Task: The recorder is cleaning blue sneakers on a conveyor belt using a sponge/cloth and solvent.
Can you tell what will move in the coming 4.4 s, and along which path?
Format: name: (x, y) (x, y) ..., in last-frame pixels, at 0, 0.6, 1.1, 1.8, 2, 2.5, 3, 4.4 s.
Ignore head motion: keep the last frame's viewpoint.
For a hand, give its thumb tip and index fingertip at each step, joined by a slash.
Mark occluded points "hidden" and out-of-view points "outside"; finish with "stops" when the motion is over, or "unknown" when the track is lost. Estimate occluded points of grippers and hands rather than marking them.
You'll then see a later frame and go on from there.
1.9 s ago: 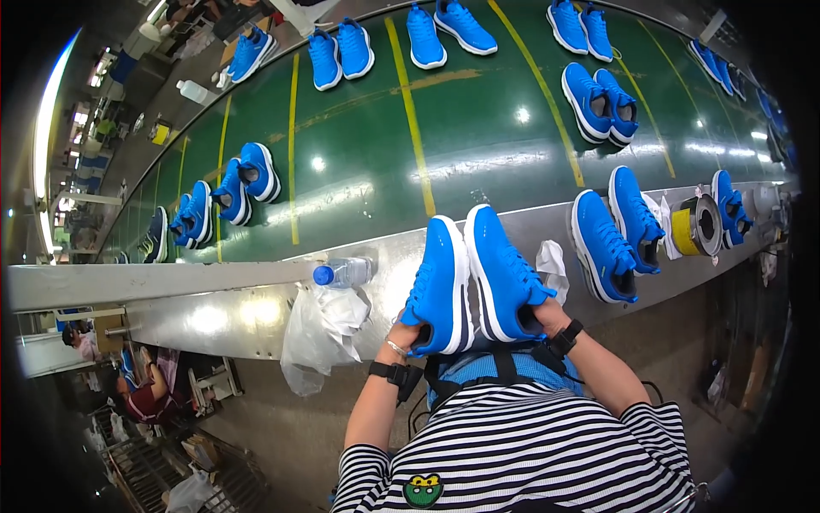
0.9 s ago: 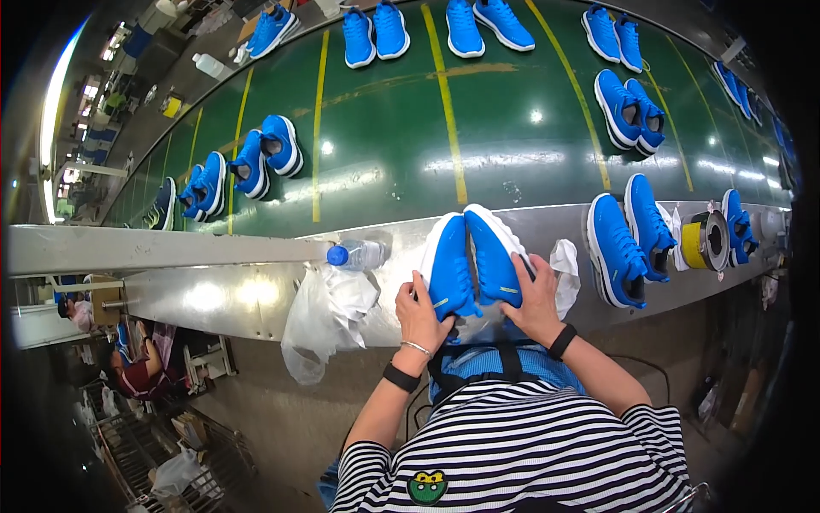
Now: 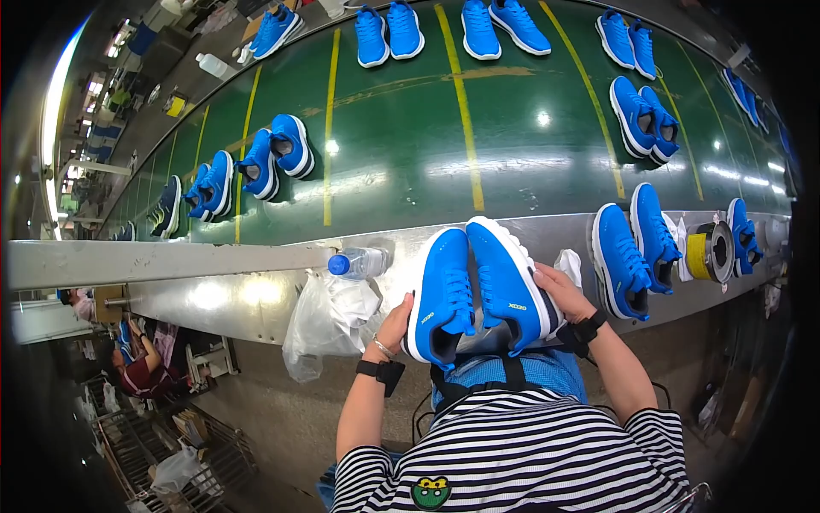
blue sneaker: (441, 298) (429, 281) (440, 232) (453, 161) (453, 149) (529, 116) (574, 116) (574, 116)
blue sneaker: (510, 282) (517, 261) (534, 222) (535, 168) (535, 158) (564, 122) (608, 123) (608, 123)
blue sneaker: (621, 262) (621, 262) (621, 262) (621, 262) (621, 262) (621, 262) (608, 267) (463, 267)
blue sneaker: (655, 237) (655, 237) (655, 237) (655, 237) (655, 237) (655, 237) (635, 245) (540, 261)
left hand: (407, 292)/(430, 299) (401, 271)/(424, 275) (409, 226)/(436, 220) (436, 183)/(465, 176) (431, 171)/(464, 165) (499, 145)/(491, 145) (604, 315)/(581, 300) (450, 295)/(453, 276)
right hand: (532, 274)/(523, 266) (544, 251)/(531, 250) (562, 209)/(538, 210) (559, 169)/(535, 165) (559, 159)/(536, 155) (561, 152)/(567, 155) (646, 281)/(650, 260) (566, 281)/(554, 262)

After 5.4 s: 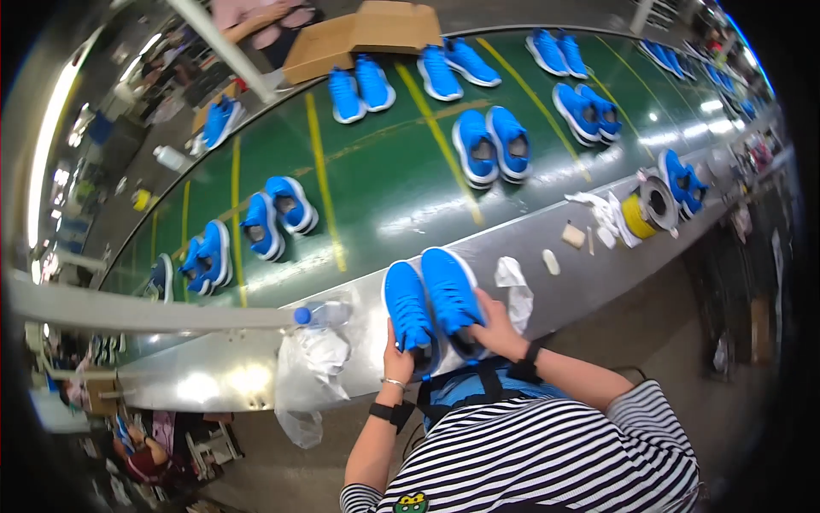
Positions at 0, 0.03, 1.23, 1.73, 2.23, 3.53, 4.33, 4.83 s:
small white sponge: (551, 262) (551, 262) hidden hidden (454, 258) (448, 252) stops
left hand: (413, 344)/(389, 318) (415, 343)/(393, 319) (466, 305)/(430, 284) (467, 305)/(432, 280) unknown
right hand: (470, 326)/(476, 289) (463, 327)/(472, 292) (448, 269)/(456, 271) (447, 267)/(456, 271) (457, 277)/(466, 279) (452, 273)/(462, 277) (450, 268)/(460, 274) (445, 269)/(455, 274)

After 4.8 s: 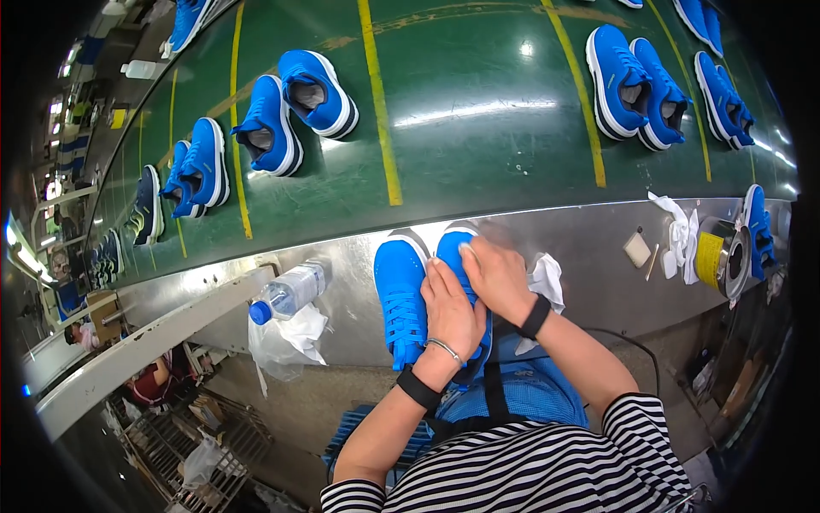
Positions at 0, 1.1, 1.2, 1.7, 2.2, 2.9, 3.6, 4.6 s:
small white sponge: (465, 248) (468, 223) (468, 221) (459, 216) (448, 211) (462, 252) (463, 240) hidden
right hand: (464, 250)/(475, 257) (460, 244)/(472, 247) (465, 228)/(476, 233) (451, 249)/(465, 252) (451, 211)/(461, 220) (457, 255)/(468, 249) (459, 240)/(467, 237) (451, 247)/(461, 246)

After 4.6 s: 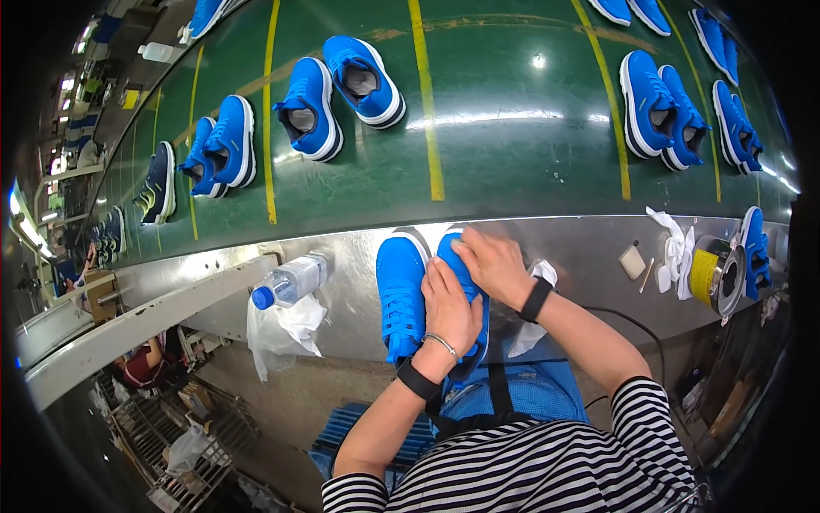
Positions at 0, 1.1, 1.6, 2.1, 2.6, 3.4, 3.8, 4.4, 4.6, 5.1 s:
blue sneaker: (647, 104) (647, 104) (647, 104) (647, 104) (647, 104) (647, 104) (647, 104) (639, 104) (614, 106) (701, 108)
blue sneaker: (682, 117) (682, 117) (682, 117) (682, 117) (682, 117) (682, 117) (682, 117) (675, 123) (652, 123) (720, 122)
blue sneaker: (401, 294) (401, 294) (434, 284) (437, 295) (627, 216) (784, 203) (765, 161) stops
blue sneaker: (464, 295) (461, 303) (483, 294) (499, 327) (685, 267) hidden hidden (778, 174) stops
blue sneaker: (732, 123) (732, 123) (732, 123) (732, 123) (732, 123) (732, 123) (732, 123) (732, 123) (716, 127) (752, 140)
blue sneaker: (748, 132) (748, 132) (748, 132) (748, 132) (748, 132) (748, 132) (748, 132) (748, 132) (735, 133) (769, 147)
left hand: (474, 297)/(438, 259) (396, 344)/(390, 334) (426, 321)/(427, 301) (397, 310)/(453, 298) (611, 288)/(629, 246) (688, 233)/(685, 208) (716, 293)/(714, 262) (652, 185)/(645, 148) (640, 178)/(628, 149) (722, 168)/(712, 147)
right hand: (460, 248)/(469, 247) (556, 306)/(564, 296) (461, 369)/(452, 340) (480, 303)/(476, 285) (676, 340)/(673, 283) (788, 229)/(789, 218) (772, 191)/(773, 180) (734, 181)/(731, 148) (722, 171)/(719, 150) (754, 179)/(756, 164)

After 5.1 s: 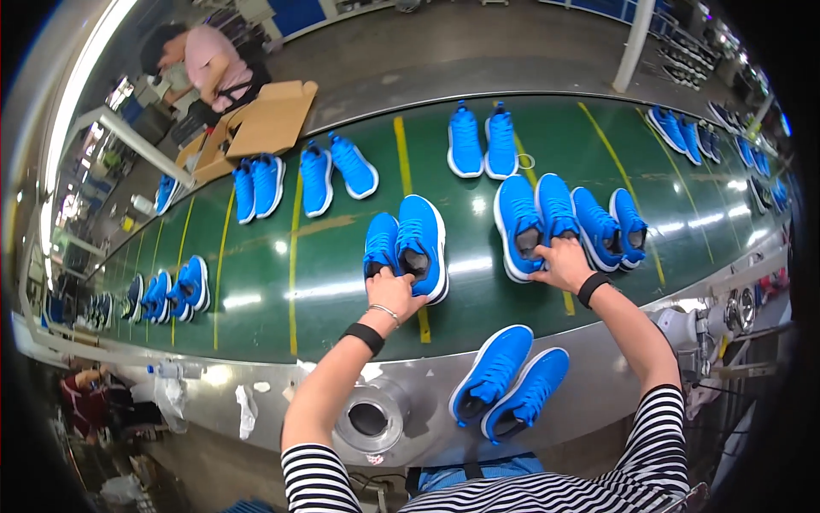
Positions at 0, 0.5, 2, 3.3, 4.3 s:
blue sneaker: (382, 250) (447, 250) (497, 252) stops
blue sneaker: (422, 248) (482, 249) (533, 236) stops
blue sneaker: (519, 228) (621, 189) (663, 222) stops
blue sneaker: (557, 215) (657, 190) (680, 224) stops
blue sneaker: (491, 373) (491, 373) (498, 362) (240, 411) (212, 395)
blue sneaker: (527, 395) (527, 395) (532, 389) (250, 407) (221, 399)
left hand: (423, 301)/(409, 283) (486, 294)/(471, 276) (483, 394)/(471, 366) (232, 433)/(235, 425) (201, 415)/(191, 391)
right hand: (531, 279)/(537, 256) (630, 247)/(635, 225) (523, 415)/(527, 405) (264, 421)/(267, 415) (232, 413)/(240, 391)

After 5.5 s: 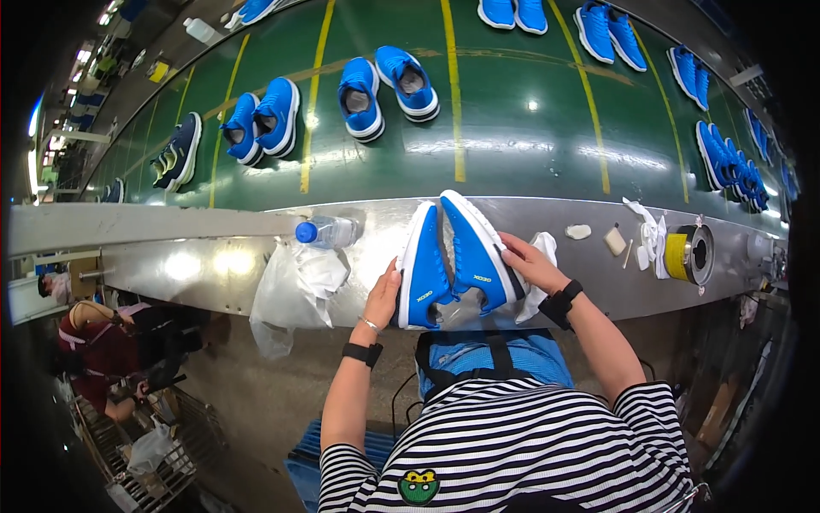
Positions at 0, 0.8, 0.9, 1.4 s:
blue sneaker: (423, 267) (421, 231) stops
blue sneaker: (479, 251) (499, 216) (492, 216) (483, 214)
left hand: (394, 272)/(396, 259) (381, 227)/(409, 226) (385, 223)/(421, 220) (399, 222)/(428, 218)
right hand: (503, 254)/(497, 234) (531, 204)/(508, 204) (524, 205)/(499, 202) (510, 212)/(483, 209)

